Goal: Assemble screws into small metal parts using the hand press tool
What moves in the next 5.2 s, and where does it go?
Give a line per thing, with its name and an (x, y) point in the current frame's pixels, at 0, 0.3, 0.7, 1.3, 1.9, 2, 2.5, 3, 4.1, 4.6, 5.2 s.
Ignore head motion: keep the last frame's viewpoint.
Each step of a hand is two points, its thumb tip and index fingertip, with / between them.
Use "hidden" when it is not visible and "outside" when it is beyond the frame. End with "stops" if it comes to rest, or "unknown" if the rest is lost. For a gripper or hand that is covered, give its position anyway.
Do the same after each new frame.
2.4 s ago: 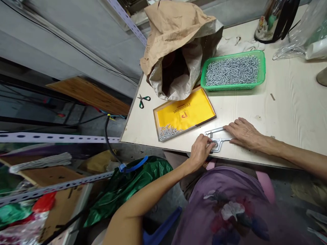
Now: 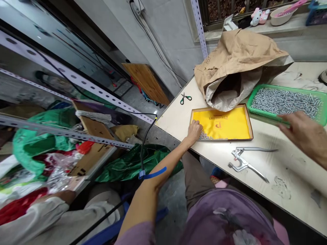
silver hand press pliers: (244, 163) (245, 161) (244, 162) (244, 164) (245, 165) (245, 165) (253, 165) (253, 160) (242, 159) (244, 164) (244, 164)
left hand: (200, 127)/(201, 130) (202, 127)/(204, 128) (233, 161)/(232, 162) (233, 166)/(232, 170) (232, 165)/(229, 170) (231, 162)/(229, 165) (251, 170)/(259, 154) (254, 163)/(254, 159) (265, 198)/(262, 189) (212, 135)/(211, 137) (218, 129)/(215, 129)
right hand: (280, 123)/(272, 119) (252, 167)/(251, 168) (251, 169)/(251, 170) (252, 169)/(251, 169) (251, 167)/(251, 152) (251, 167)/(251, 155) (259, 172)/(259, 157) (260, 161)/(260, 163) (229, 158)/(232, 162) (286, 110)/(284, 105) (219, 125)/(215, 127)

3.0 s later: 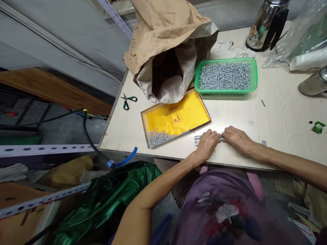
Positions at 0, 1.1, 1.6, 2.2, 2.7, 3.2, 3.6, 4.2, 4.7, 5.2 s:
silver hand press pliers: (217, 138) (209, 141) (210, 146) (210, 146) (210, 144) (212, 145) (212, 146) (212, 145) (217, 141) (218, 137)
left hand: (219, 140)/(219, 136) (234, 164)/(232, 158) (174, 130)/(174, 132) (173, 123)/(173, 124) (203, 147)/(201, 150) (205, 151)/(201, 155) (206, 152)/(202, 155) (203, 152)/(202, 157) (219, 148)/(221, 132) (218, 141)/(219, 132)
right hand: (222, 136)/(223, 138) (198, 146)/(201, 148) (223, 82)/(222, 77) (171, 118)/(170, 122) (222, 147)/(221, 147) (225, 146)/(222, 149) (221, 146)/(222, 146) (221, 147)/(218, 133) (225, 147)/(221, 134) (222, 139)/(221, 132)

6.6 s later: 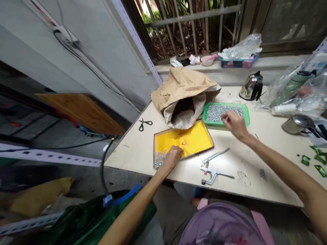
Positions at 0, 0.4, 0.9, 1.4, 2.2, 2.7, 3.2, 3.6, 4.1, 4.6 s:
silver hand press pliers: (214, 173) (213, 173) (212, 174) (212, 174) (213, 175) (212, 175) (221, 171) (224, 170) (215, 167) (211, 166)
left hand: (181, 151)/(182, 155) (206, 174)/(205, 175) (206, 177)/(203, 180) (205, 176)/(203, 178) (205, 180)/(204, 182) (204, 180)/(203, 183) (223, 174)/(225, 159) (222, 172)/(222, 169) (223, 176)/(228, 171) (228, 193)/(233, 189)
right hand: (224, 118)/(220, 118) (224, 169)/(222, 168) (229, 175)/(227, 179) (233, 177)/(227, 180) (223, 177)/(219, 158) (224, 177)/(219, 158) (225, 176)/(223, 160) (226, 170)/(226, 170) (228, 165)/(228, 162) (207, 168)/(209, 171)

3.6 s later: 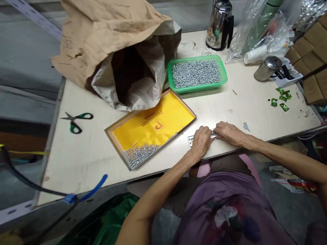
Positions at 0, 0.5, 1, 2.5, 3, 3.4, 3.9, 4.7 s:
silver hand press pliers: (212, 136) (203, 136) (199, 138) (201, 140) (203, 140) stops
left hand: (212, 138)/(211, 136) (213, 142)/(216, 135) (221, 154)/(224, 148) (183, 151)/(186, 153) (187, 150)/(187, 151) (191, 148)/(193, 150) (197, 148)/(198, 150) (198, 149)/(198, 153)
right hand: (215, 136)/(215, 136) (216, 130)/(215, 127) (196, 141)/(199, 143) (210, 140)/(211, 141) (217, 135)/(213, 139) (216, 136)/(213, 140) (216, 137)/(212, 140) (211, 139)/(207, 126)

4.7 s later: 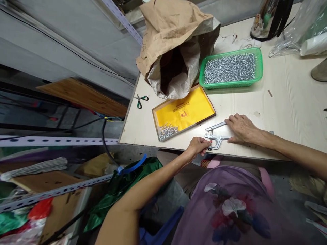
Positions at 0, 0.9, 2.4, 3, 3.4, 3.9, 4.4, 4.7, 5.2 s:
silver hand press pliers: (219, 138) (226, 135) (214, 132) (216, 137) (216, 137) (216, 137) (219, 137) stops
left hand: (211, 143)/(210, 147) (227, 135)/(227, 133) (173, 126)/(174, 127) (172, 125)/(173, 126) (177, 120)/(175, 122) (175, 127)/(174, 126) (212, 139)/(210, 141) (213, 141)/(210, 143) (212, 143)/(211, 143)
right hand: (227, 138)/(225, 124) (232, 133)/(233, 133) (204, 137)/(208, 140) (224, 74)/(222, 77) (172, 119)/(173, 121) (179, 120)/(176, 119) (229, 138)/(227, 139) (231, 138)/(229, 142) (232, 139)/(229, 142)

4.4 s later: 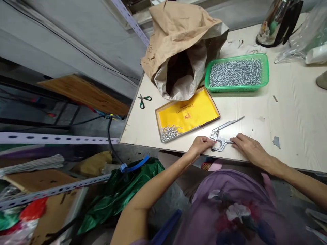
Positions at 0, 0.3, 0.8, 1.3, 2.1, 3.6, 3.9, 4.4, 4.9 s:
silver hand press pliers: (223, 141) (224, 141) (224, 141) (224, 141) (232, 138) (219, 137) (223, 141) stops
left hand: (216, 142)/(214, 144) (217, 145)/(214, 147) (216, 146)/(214, 147) (215, 146)/(214, 148) (234, 142)/(235, 132) (217, 151)/(222, 147) (180, 126)/(182, 129) (207, 137)/(207, 137) (216, 144)/(213, 147)
right hand: (234, 143)/(231, 143) (236, 142)/(233, 146) (236, 143)/(233, 146) (231, 143)/(230, 126) (238, 139)/(237, 133) (208, 141)/(211, 144) (222, 92)/(216, 94) (233, 140)/(231, 139) (236, 142)/(236, 146)

